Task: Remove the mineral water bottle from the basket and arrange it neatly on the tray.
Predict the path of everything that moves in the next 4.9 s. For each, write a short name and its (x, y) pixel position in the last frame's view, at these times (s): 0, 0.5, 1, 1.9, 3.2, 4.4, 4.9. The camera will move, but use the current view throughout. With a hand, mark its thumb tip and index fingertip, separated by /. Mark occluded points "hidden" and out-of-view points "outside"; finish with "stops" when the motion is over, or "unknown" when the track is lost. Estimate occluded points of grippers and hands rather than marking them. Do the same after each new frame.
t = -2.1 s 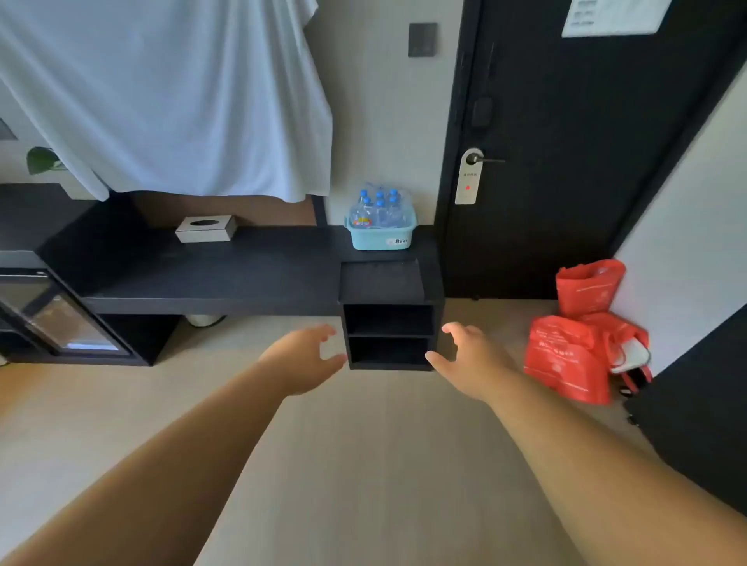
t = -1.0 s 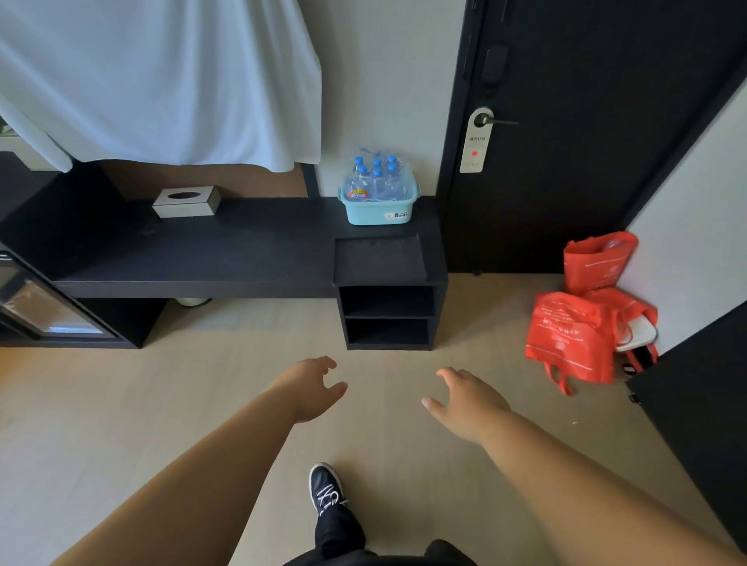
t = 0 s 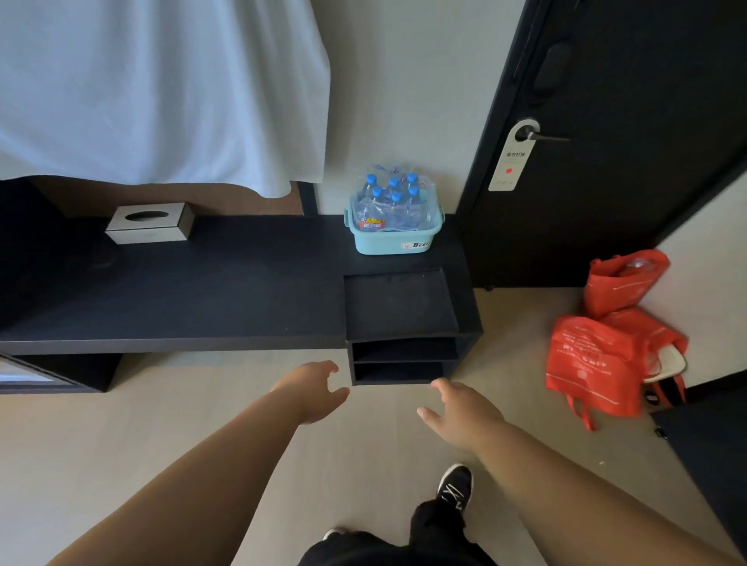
blue-capped water bottle: (376, 209) (376, 209) (376, 209) (376, 209) (381, 205) (377, 163) (367, 244)
blue-capped water bottle: (396, 214) (396, 214) (396, 214) (396, 214) (396, 206) (399, 148) (388, 232)
left hand: (348, 388)/(334, 368) (383, 319)/(366, 310) (398, 287)/(380, 283) (358, 221)/(350, 220) (378, 194)/(378, 194) (379, 155)/(372, 156) (370, 234)/(366, 236)
right hand: (420, 405)/(433, 380) (441, 317)/(446, 302) (450, 281)/(453, 271) (400, 215)/(409, 212) (400, 202)/(397, 196) (395, 145)/(402, 145) (382, 230)/(387, 227)

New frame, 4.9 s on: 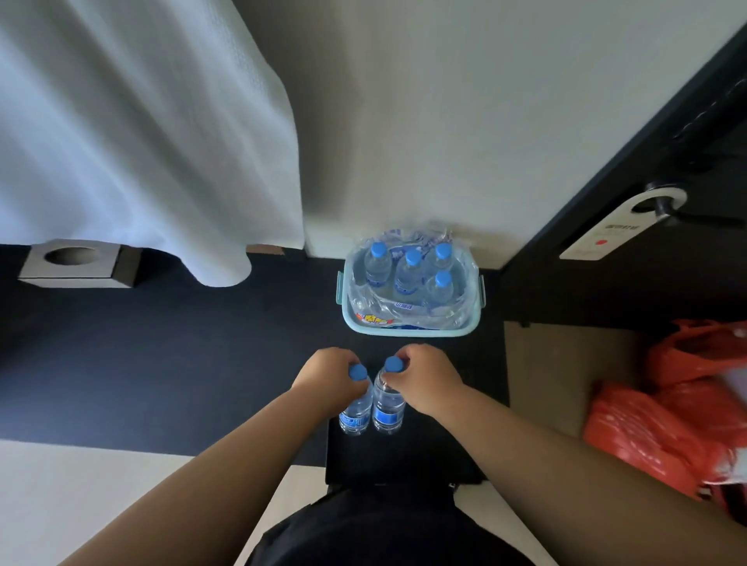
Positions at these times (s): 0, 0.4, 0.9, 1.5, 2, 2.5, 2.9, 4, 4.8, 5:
blue-capped water bottle: (356, 405) (349, 422) (344, 413) (346, 421) stops
blue-capped water bottle: (390, 399) (379, 417) (373, 408) (372, 417) (380, 427) stops
blue-capped water bottle: (377, 265) (377, 265) (377, 265) (377, 265) (377, 265) (377, 265) (387, 265) (389, 268) (404, 410) (407, 430)
blue-capped water bottle: (409, 272) (409, 272) (409, 272) (409, 272) (409, 272) (409, 272) (406, 269) (428, 273) (437, 413) (438, 429)
left hand: (364, 382)/(357, 378) (359, 387)/(346, 386) (356, 364)/(338, 369) (338, 375)/(331, 380) (354, 321)/(346, 324) (378, 259)/(367, 252) (383, 266)/(380, 246) (394, 248)/(386, 237) (408, 386)/(399, 386) (409, 400)/(400, 399)
right hand: (383, 378)/(392, 370) (376, 387)/(387, 389) (367, 360)/(380, 370) (383, 386)/(396, 393) (402, 329)/(416, 334) (413, 271)/(423, 260) (412, 269)/(419, 249) (426, 251)/(442, 244) (430, 394)/(438, 387) (434, 408)/(442, 407)

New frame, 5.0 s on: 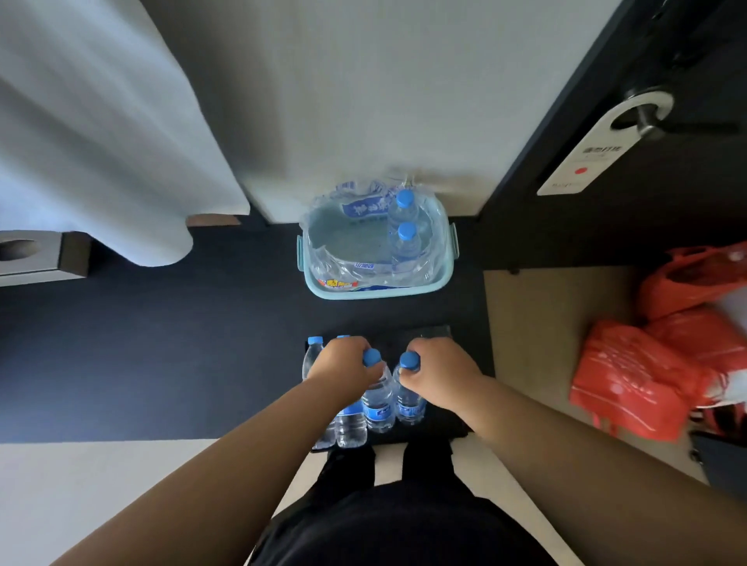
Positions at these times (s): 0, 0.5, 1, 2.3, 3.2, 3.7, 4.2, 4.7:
blue-capped water bottle: (403, 210) (403, 210) (403, 210) (402, 210) (382, 231) (349, 263) (355, 376) (369, 412)
blue-capped water bottle: (406, 244) (406, 244) (406, 244) (406, 242) (413, 249) (408, 259) (430, 372) (450, 397)
left hand: (378, 363)/(369, 363) (380, 344)/(363, 352) (376, 344)/(361, 352) (398, 208)/(402, 194) (385, 215)/(380, 207) (353, 263)/(341, 243) (353, 371)/(350, 362) (374, 378)/(368, 378)
right hand: (403, 369)/(413, 367) (392, 344)/(406, 349) (407, 342)/(415, 351) (403, 231)/(416, 216) (410, 239)/(416, 230) (410, 259)/(422, 242) (434, 358)/(437, 349) (443, 365)/(449, 365)

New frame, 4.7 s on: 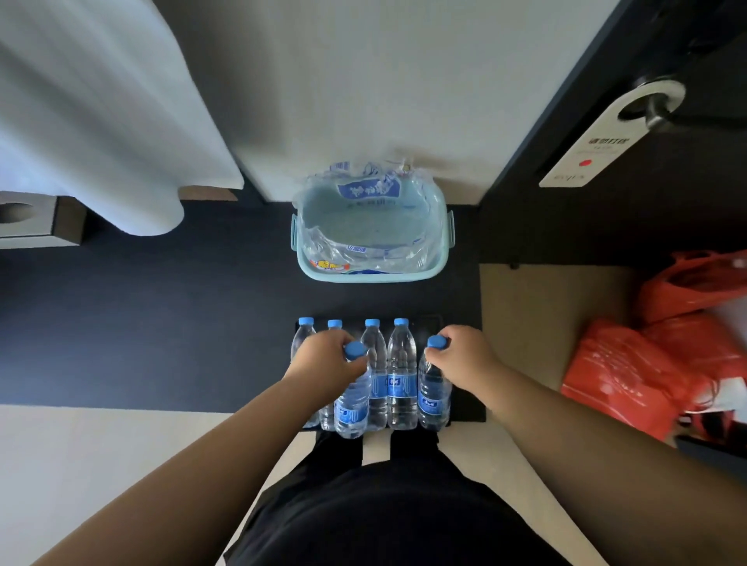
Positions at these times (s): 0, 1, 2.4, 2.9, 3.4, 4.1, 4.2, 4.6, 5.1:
black tray: (371, 371) (371, 371) (371, 371) (369, 370) (371, 373) (341, 346) (333, 340) (301, 329) (283, 373)
blue-capped water bottle: (303, 348) (303, 348) (303, 348) (300, 330) (298, 323) (155, 326) (101, 331) outside outside
blue-capped water bottle: (331, 379) (331, 379) (331, 379) (329, 369) (328, 371) (282, 348) (269, 343) (213, 340) (195, 419)
blue-capped water bottle: (375, 373) (375, 373) (375, 373) (372, 369) (374, 371) (341, 346) (330, 342) (288, 338) (274, 390)
blue-capped water bottle: (402, 375) (402, 375) (402, 375) (403, 372) (405, 375) (381, 347) (374, 343) (343, 331) (328, 358)
blue-capped water bottle: (353, 394) (352, 380) (352, 378) (353, 378) (354, 382) (319, 355) (311, 348) (272, 333) (253, 381)
blue-capped water bottle: (434, 385) (433, 376) (433, 371) (432, 370) (435, 373) (418, 346) (412, 341) (386, 329) (369, 343)
left hand: (359, 360)/(352, 361) (350, 321)/(336, 327) (306, 372)/(292, 388) (323, 361)/(300, 378) (326, 354)/(298, 373) (284, 335)/(257, 341) (274, 332)/(248, 335) (230, 326)/(204, 322) (206, 390)/(183, 399)
right hand: (430, 353)/(436, 353) (423, 329)/(435, 320) (421, 365)/(449, 364) (418, 350)/(436, 372) (416, 344)/(449, 358) (393, 321)/(434, 323) (386, 318)/(421, 322) (355, 314)/(386, 315) (330, 338)/(375, 311)

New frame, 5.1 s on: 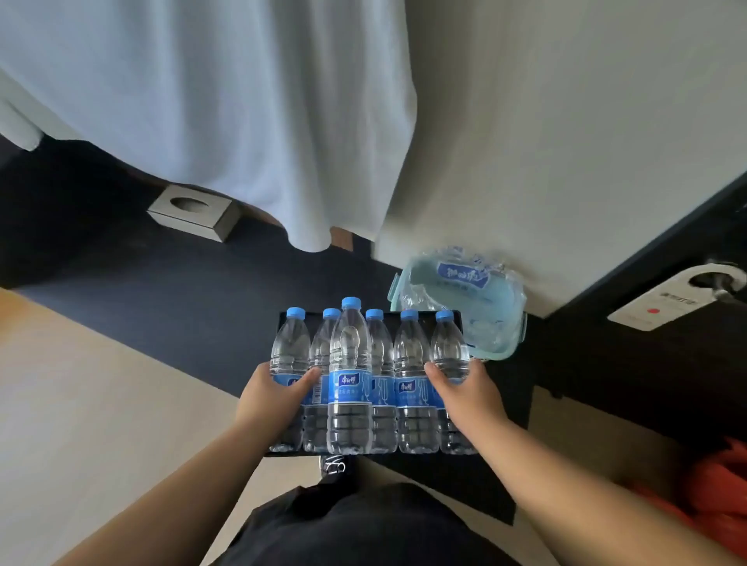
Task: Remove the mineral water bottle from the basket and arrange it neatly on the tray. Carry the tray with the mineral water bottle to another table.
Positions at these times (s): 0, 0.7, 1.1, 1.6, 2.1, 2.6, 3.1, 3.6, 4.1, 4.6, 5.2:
black tray: (371, 383) (266, 424) (130, 462) outside outside outside outside outside outside outside outside
blue-capped water bottle: (289, 378) (172, 467) (25, 528) outside outside outside outside outside outside outside outside
blue-capped water bottle: (320, 380) (207, 452) (62, 503) outside outside outside outside outside outside outside outside
blue-capped water bottle: (381, 383) (267, 425) (115, 462) outside outside outside outside outside outside outside outside
blue-capped water bottle: (413, 383) (299, 408) (153, 436) outside outside outside outside outside outside outside outside
blue-capped water bottle: (349, 378) (237, 432) (92, 477) outside outside outside outside outside outside outside outside
blue-capped water bottle: (452, 382) (321, 399) (145, 423) outside outside outside outside outside outside outside outside
left hand: (319, 368)/(290, 372) (189, 448)/(174, 456) (38, 503)/(35, 517) outside outside outside outside outside outside outside outside
right hand: (426, 364)/(456, 362) (308, 380)/(344, 364) (163, 406)/(216, 369) outside/(51, 387) outside outside outside outside outside outside outside

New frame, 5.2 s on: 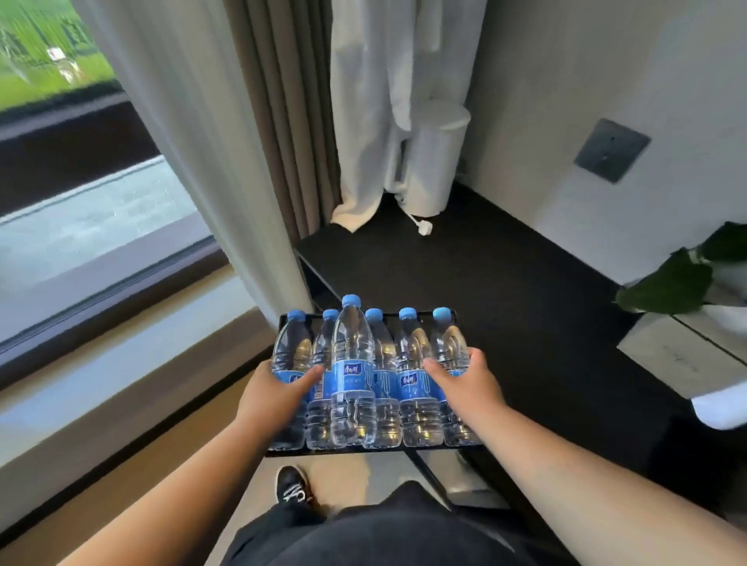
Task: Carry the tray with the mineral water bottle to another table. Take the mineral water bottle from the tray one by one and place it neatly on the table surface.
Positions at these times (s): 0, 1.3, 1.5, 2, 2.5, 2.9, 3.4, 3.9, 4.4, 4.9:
black tray: (373, 383) (433, 342) (433, 344) stops
blue-capped water bottle: (291, 378) (389, 267) (389, 267) (390, 271) (386, 273) (386, 273) (383, 268) (412, 210) (475, 172) (508, 165)
blue-capped water bottle: (322, 380) (405, 301) (404, 302) (404, 305) (410, 310) stops
blue-capped water bottle: (384, 379) (438, 318) stops
blue-capped water bottle: (417, 378) (461, 354) (461, 354) (461, 357) stops
blue-capped water bottle: (353, 372) (426, 288) (426, 289) (426, 292) (426, 293) (426, 293) (425, 299) (449, 243) (504, 186) (524, 190)
blue-capped water bottle: (454, 377) (482, 341) (483, 340) (484, 345) (489, 333) stops
left hand: (323, 365)/(293, 368) (410, 270)/(393, 272) (409, 273)/(386, 278) (408, 275)/(383, 269) (410, 261)/(393, 263) (427, 250)/(406, 252) (426, 240)/(412, 243) (445, 196)/(438, 192) (495, 168)/(489, 164) (527, 159)/(517, 158)
right hand: (424, 359)/(456, 352) (481, 328)/(495, 360) (480, 326)/(493, 361) (474, 327)/(496, 368) (472, 315)/(519, 334) (464, 267)/(472, 279) (451, 251)/(461, 265) (480, 198)/(488, 205) (514, 179)/(530, 177) (540, 173)/(551, 171)

